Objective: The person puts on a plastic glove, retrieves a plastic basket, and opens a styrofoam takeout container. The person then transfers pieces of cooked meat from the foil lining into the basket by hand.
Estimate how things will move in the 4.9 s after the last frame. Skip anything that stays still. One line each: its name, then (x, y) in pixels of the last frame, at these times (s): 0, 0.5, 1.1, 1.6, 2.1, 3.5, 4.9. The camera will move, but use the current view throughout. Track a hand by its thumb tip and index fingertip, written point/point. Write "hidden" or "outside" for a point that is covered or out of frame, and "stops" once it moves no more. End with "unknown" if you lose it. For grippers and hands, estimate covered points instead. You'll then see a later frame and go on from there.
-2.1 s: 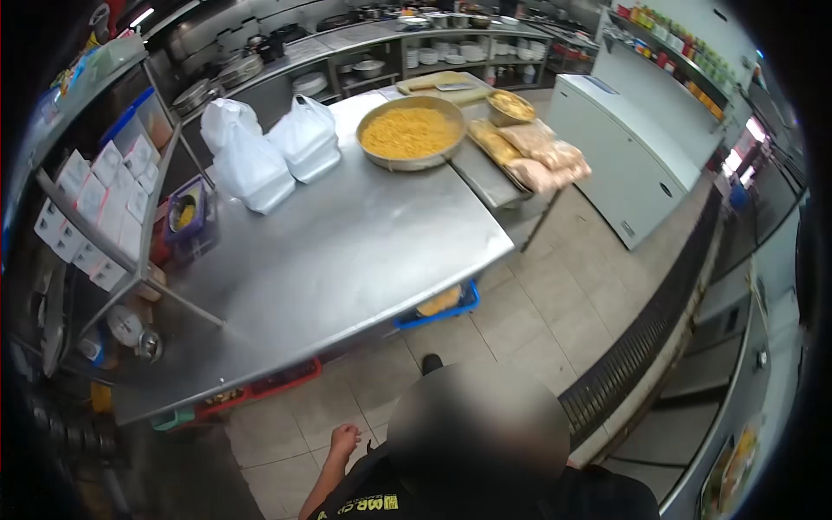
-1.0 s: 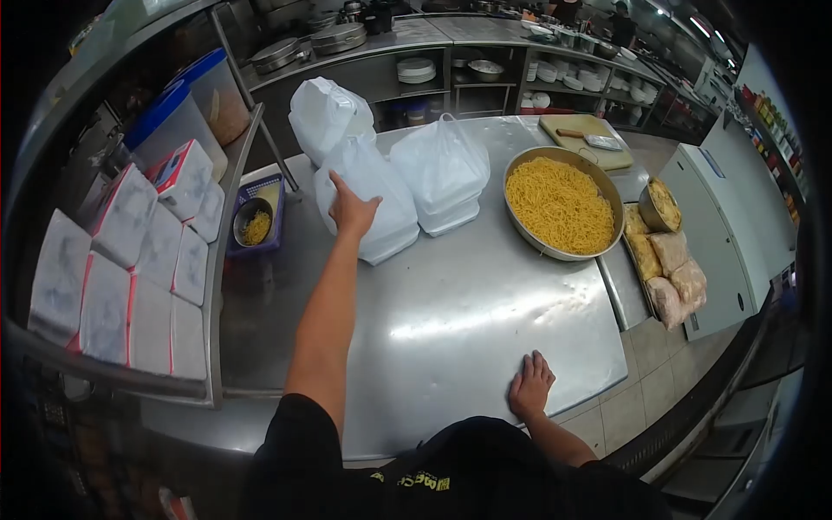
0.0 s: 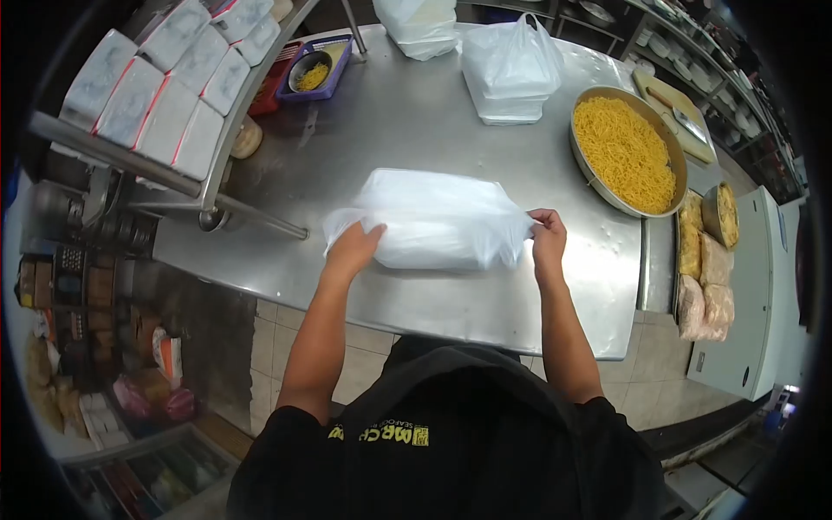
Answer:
white plastic carrier bag: (435, 227) (433, 236) (454, 255) (434, 256) (439, 291) (421, 273) hidden
white styrofoam takeout container: (435, 217) (431, 231) (445, 231) (434, 238) (434, 238) (434, 238) hidden
left hand: (384, 227)/(366, 213) (390, 235)/(371, 205) (370, 193)/(376, 202) (385, 254)/(371, 225) (384, 296)/(376, 296) (367, 215)/(372, 218) (700, 462)/(698, 461)
right hand: (534, 226)/(532, 211) (479, 219)/(479, 196) (489, 192)/(493, 191) (467, 247)/(467, 224) (489, 293)/(487, 287) (503, 228)/(501, 226) (552, 504)/(548, 503)

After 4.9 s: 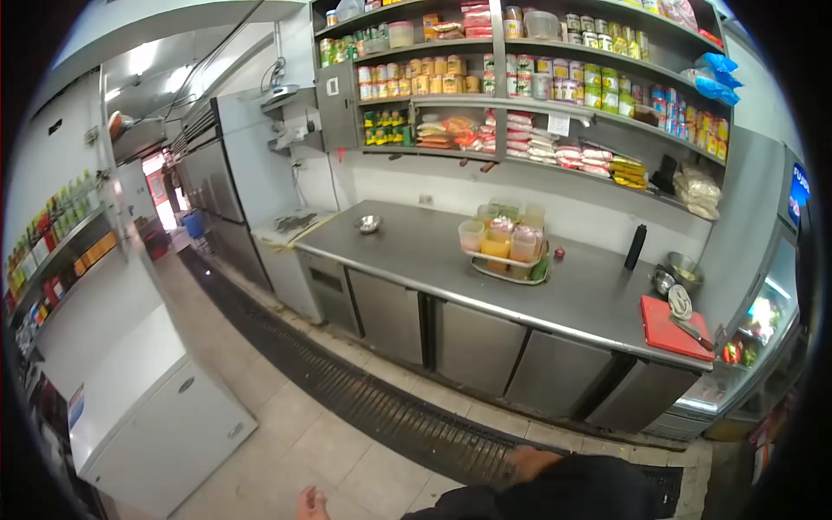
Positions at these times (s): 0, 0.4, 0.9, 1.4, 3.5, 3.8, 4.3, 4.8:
left hand: (315, 497)/(312, 486) (345, 332)/(351, 319) (275, 181)/(279, 173) (221, 189)/(219, 183) (217, 284)/(219, 286) (198, 326)/(198, 330) (191, 286)/(190, 290) (183, 270)/(183, 273)
right hand: (509, 462)/(512, 460) (523, 442)/(528, 445) (431, 357)/(433, 360) (366, 356)/(371, 360) (298, 307)/(303, 310) (239, 260)/(241, 261) (242, 264)/(245, 264) (228, 263)/(230, 264)

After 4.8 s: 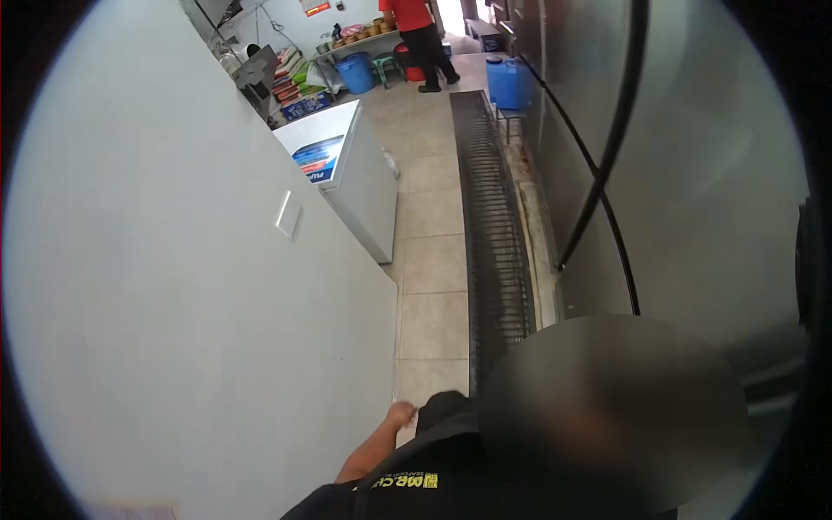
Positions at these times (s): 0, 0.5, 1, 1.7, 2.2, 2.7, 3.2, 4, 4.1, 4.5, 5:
large translucent plastic jar: hidden hidden hidden (201, 8) (201, 8) (201, 8) (201, 8) outside outside (271, 6) (321, 91)
round blue jar lid: hidden hidden hidden outside outside outside outside outside outside (272, 0) (315, 78)
left hand: (416, 408)/(413, 412) (403, 302)/(397, 308) (362, 153)/(360, 154) (323, 112)/(321, 116) (296, 101)/(291, 107) (259, 54)/(250, 52) outside outside outside (266, 12)/(265, 2) (316, 80)/(314, 77)
right hand: (548, 406)/(552, 409) (525, 229)/(524, 230) (507, 225)/(509, 227) (347, 104)/(345, 102) (329, 107)/(325, 104) (318, 112)/(310, 113) (312, 116)/(306, 117) (311, 115)/(306, 116) (311, 116)/(305, 116) (309, 121)/(306, 122) (318, 81)/(313, 81)

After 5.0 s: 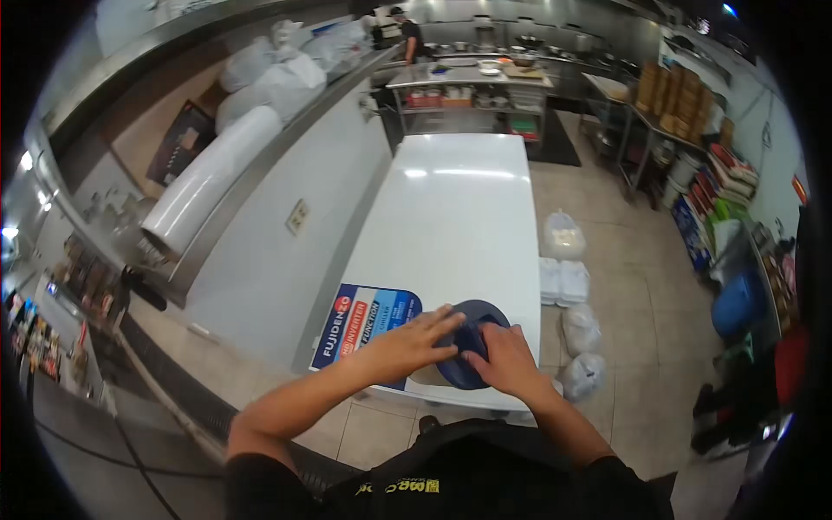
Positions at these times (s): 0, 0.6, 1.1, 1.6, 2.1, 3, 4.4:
large translucent plastic jar: (449, 357) (456, 359) (429, 397) (444, 368) (444, 368) (444, 368) (428, 388)
round blue jar lid: (473, 343) (479, 354) (476, 358) (521, 347) (517, 348) (520, 348) (443, 371)
green-printed packet of gloves: hidden hidden hidden (447, 368) (464, 376) (444, 353) hidden
left hand: (430, 356)/(453, 344) (440, 324)/(453, 327) (435, 347)/(446, 353) (395, 312)/(397, 324) (443, 388)/(442, 381) (436, 310)/(427, 324) (425, 374)/(404, 363)
right hand: (473, 349)/(479, 332) (470, 347)/(479, 342) (485, 373)/(485, 365) (511, 347)/(516, 344) (506, 352)/(509, 345) (511, 338)/(518, 322) (439, 380)/(432, 360)

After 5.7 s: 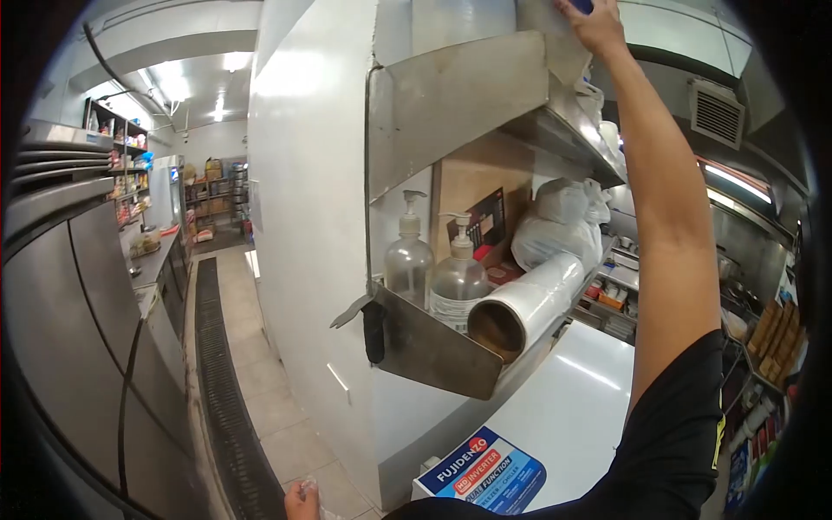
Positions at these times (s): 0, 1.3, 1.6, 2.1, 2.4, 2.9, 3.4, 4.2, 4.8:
round blue jar lid: (575, 5) (546, 9) (544, 6) (551, 8) hidden hidden hidden hidden hidden
clear disposable plastic glove: (322, 507) hidden hidden hidden (260, 429) (206, 317) (168, 304) (195, 265) (198, 247)
left hand: (315, 487)/(305, 482) (257, 435)/(255, 439) (282, 465)/(281, 471) (281, 442)/(279, 445) (251, 411)/(250, 418) (195, 314)/(200, 316) (156, 304)/(159, 302) (195, 260)/(196, 263) (196, 246)/(196, 247)
right hand: outside (572, 38)/(609, 28) (562, 36)/(576, 12) (606, 68)/(611, 52) (281, 389)/(290, 327) (213, 330)/(218, 328) (175, 287)/(169, 286) (199, 260)/(200, 262) (198, 240)/(199, 243)

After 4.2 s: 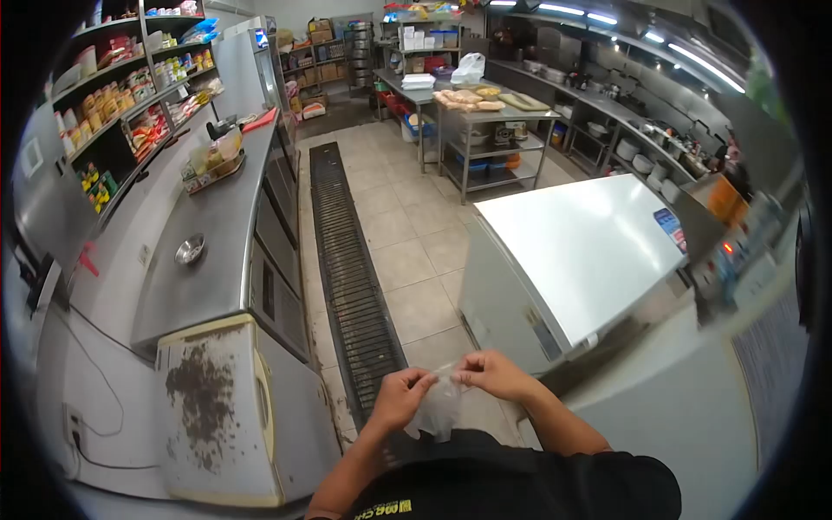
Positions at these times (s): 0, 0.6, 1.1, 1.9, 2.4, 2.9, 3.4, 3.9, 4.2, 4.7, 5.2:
clear disposable plastic glove: (438, 403) (366, 214) (404, 140) (405, 106) (421, 79) (414, 73) (399, 73) (387, 74) (381, 74) (373, 72) (373, 70)
left hand: (433, 376)/(434, 379) (354, 206)/(354, 208) (404, 138)/(407, 134) (402, 102)/(401, 104) (420, 77)/(419, 79) (411, 73)/(410, 74) (398, 73)/(397, 74) (383, 78)/(382, 79) (380, 78)/(379, 79) (374, 72)/(374, 72) (379, 69)/(379, 69)
right hand: (453, 375)/(456, 379) (362, 190)/(367, 197) (404, 134)/(402, 135) (422, 104)/(421, 107) (422, 77)/(422, 79) (416, 70)/(415, 72) (401, 70)/(401, 71) (386, 72)/(386, 72) (382, 70)/(382, 69) (375, 74)/(373, 75) (378, 70)/(376, 72)

